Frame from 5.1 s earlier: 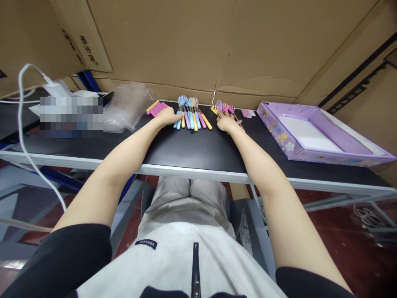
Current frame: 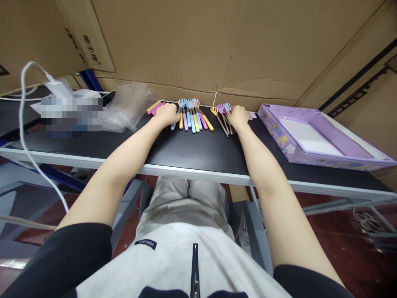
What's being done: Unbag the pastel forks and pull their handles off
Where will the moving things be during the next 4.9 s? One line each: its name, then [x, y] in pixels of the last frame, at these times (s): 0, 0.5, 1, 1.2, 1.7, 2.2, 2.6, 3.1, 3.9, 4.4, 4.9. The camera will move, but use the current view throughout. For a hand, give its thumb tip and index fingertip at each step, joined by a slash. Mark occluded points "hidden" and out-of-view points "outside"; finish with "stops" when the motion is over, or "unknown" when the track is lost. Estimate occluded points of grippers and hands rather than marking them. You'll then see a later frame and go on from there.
blue fork with metal shaft: [180, 108] [180, 107] [210, 92] [218, 95] [224, 88] [227, 88] [242, 89] [247, 95] [229, 114] stops
blue fork handle: [174, 124] [173, 122] [194, 108] [199, 111] [205, 106] [209, 104] [204, 108] [175, 110] [171, 113] stops
left hand: [179, 116]/[175, 115] [178, 118]/[175, 115] [195, 111]/[193, 108] [199, 114]/[197, 113] [206, 110]/[199, 115] [208, 110]/[201, 115] [204, 111]/[197, 116] [176, 113]/[170, 114] [175, 114]/[167, 106] stops
right hand: [230, 113]/[232, 113] [229, 110]/[228, 111] [200, 95]/[208, 106] [198, 91]/[208, 106] [205, 84]/[214, 99] [213, 82]/[221, 96] [239, 78]/[235, 93] [243, 92]/[240, 102] [230, 114]/[231, 114] stops

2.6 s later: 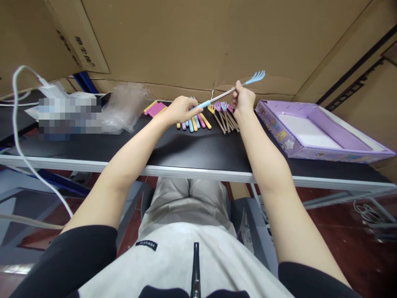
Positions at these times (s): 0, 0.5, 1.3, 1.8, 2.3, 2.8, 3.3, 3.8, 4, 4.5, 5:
blue fork with metal shaft: [239, 86] [244, 91] [227, 111] [226, 114] [227, 114] [226, 113] [226, 113] [226, 113] [226, 113] hidden hidden
blue fork handle: [202, 106] [173, 109] [169, 112] [169, 112] [169, 112] [170, 111] [170, 111] [167, 111] [166, 113] stops
left hand: [202, 110]/[195, 115] [174, 112]/[168, 114] [172, 114]/[164, 106] [173, 113]/[164, 105] [172, 113]/[163, 105] [173, 114]/[163, 106] [173, 114]/[163, 107] [171, 110]/[158, 106] [169, 109]/[156, 107] [161, 102]/[150, 97] [148, 92]/[137, 94]
right hand: [236, 74]/[233, 91] [241, 89]/[238, 99] [228, 112]/[229, 112] [228, 113]/[229, 112] [228, 113]/[228, 112] [229, 113]/[228, 112] [230, 112]/[229, 112] [229, 112]/[228, 112] [228, 111]/[227, 111] [212, 112]/[210, 112] [214, 112]/[212, 113]

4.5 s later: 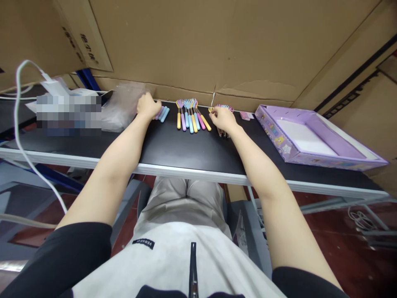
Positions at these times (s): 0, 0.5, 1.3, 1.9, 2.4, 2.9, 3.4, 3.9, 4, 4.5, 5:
yellow fork with metal shaft: hidden hidden [179, 107] [176, 106] [174, 68] [228, 87] [228, 88] [233, 86] [235, 86] [270, 92] [232, 110]
yellow fork handle: hidden hidden [179, 124] [169, 120] [166, 80] [202, 102] [199, 98] [200, 93] [200, 92] [167, 100] hidden
left hand: [162, 102]/[151, 97] [149, 92]/[138, 94] [181, 115]/[180, 115] [175, 117]/[172, 115] [165, 91]/[164, 83] [197, 109]/[196, 107] [192, 104]/[193, 105] [194, 96]/[191, 101] [190, 94]/[187, 100] [168, 102]/[164, 104] [162, 107]/[151, 105]
right hand: [212, 115]/[210, 115] [214, 115]/[212, 116] [204, 120]/[207, 124] [207, 118]/[207, 121] [207, 111]/[206, 114] [206, 81]/[203, 97] [208, 79]/[207, 92] [205, 79]/[214, 90] [213, 74]/[221, 87] [266, 88]/[257, 93] [231, 109]/[230, 115]

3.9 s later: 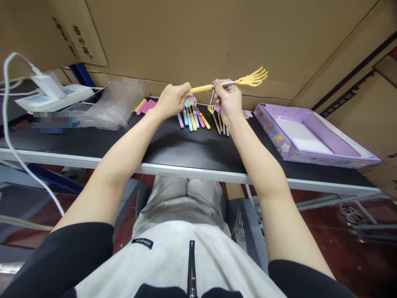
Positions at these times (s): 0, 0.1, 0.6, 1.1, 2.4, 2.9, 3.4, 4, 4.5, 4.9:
yellow fork with metal shaft: [233, 83] [234, 82] [269, 89] [232, 107] [230, 110] hidden hidden hidden hidden hidden
yellow fork handle: [200, 89] [199, 89] [166, 96] hidden hidden [140, 105] stops
purple fork with metal shaft: [178, 105] [178, 105] [178, 105] [178, 105] [178, 105] [177, 106] [186, 84] [222, 91] [224, 91] [231, 86]
purple fork handle: [181, 119] [181, 119] [181, 119] [181, 119] [181, 119] [179, 122] [181, 101] [199, 101] [201, 104] [207, 98]
left hand: [193, 93]/[190, 98] [189, 91]/[186, 96] [166, 99]/[162, 101] [160, 104]/[148, 102] [166, 96]/[152, 100] [180, 121]/[175, 123] [182, 108]/[179, 107] [195, 107]/[195, 104] [202, 106]/[198, 107] [206, 100]/[200, 106]
right hand: [205, 75]/[213, 87] [213, 70]/[220, 83] [265, 85]/[257, 90] [230, 107]/[229, 112] [227, 114]/[228, 112] [223, 112]/[224, 111] [214, 103]/[214, 106] [204, 85]/[208, 103] [203, 83]/[209, 99] [213, 76]/[218, 92]

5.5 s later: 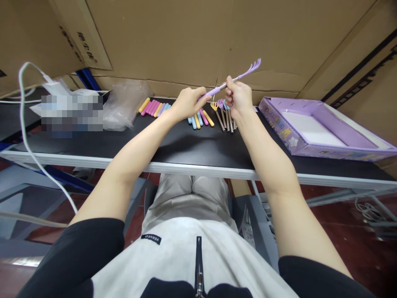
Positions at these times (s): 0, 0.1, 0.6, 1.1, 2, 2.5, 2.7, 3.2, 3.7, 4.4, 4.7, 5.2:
purple fork with metal shaft: [239, 78] [238, 78] [238, 79] [235, 84] [240, 83] [243, 83] [246, 82] [233, 92] [257, 85] [290, 79] [265, 86] [244, 93]
purple fork handle: [212, 93] [212, 92] [213, 92] [213, 99] [217, 96] [218, 95] [218, 96] [205, 109] [223, 108] [171, 91] [157, 93] hidden
left hand: [212, 95]/[205, 102] [212, 94]/[205, 102] [213, 94]/[205, 102] [214, 101]/[207, 106] [218, 95]/[208, 107] [216, 96]/[205, 107] [213, 99]/[204, 108] [204, 113]/[204, 114] [221, 114]/[218, 115] [170, 101]/[168, 99] [163, 103]/[157, 98] [167, 98]/[152, 100]
right hand: [219, 70]/[227, 86] [220, 68]/[228, 85] [222, 66]/[232, 86] [215, 73]/[222, 91] [228, 71]/[231, 86] [230, 70]/[236, 85] [233, 71]/[236, 85] [229, 70]/[226, 93] [247, 72]/[251, 91] [288, 78]/[291, 79] [260, 88]/[259, 83] unknown

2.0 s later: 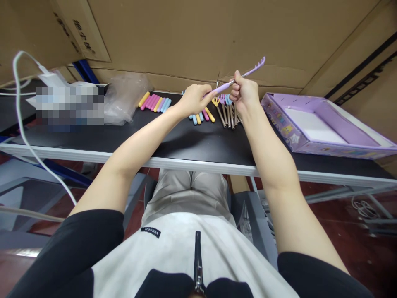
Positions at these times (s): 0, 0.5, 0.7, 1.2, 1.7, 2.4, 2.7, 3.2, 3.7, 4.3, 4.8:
purple fork with metal shaft: [243, 76] [247, 76] [250, 75] [236, 86] [261, 78] [295, 73] [268, 80] [246, 88] [229, 94] [224, 104] [225, 104]
purple fork handle: [219, 90] [220, 89] [220, 90] [207, 103] [225, 102] [172, 85] [158, 86] hidden hidden [148, 101] [148, 101]
left hand: [220, 89]/[209, 102] [218, 90]/[207, 102] [215, 93]/[206, 103] [206, 108]/[205, 109] [223, 110]/[220, 111] [171, 95]/[169, 93] [164, 97]/[158, 93] [168, 93]/[152, 94] [174, 93]/[168, 89] [193, 112]/[192, 110] [187, 115]/[186, 105]
right hand: [231, 63]/[233, 80] [233, 63]/[239, 79] [236, 64]/[239, 79] [232, 62]/[229, 87] [251, 65]/[255, 85] [293, 72]/[296, 73] [263, 83]/[263, 78] unknown

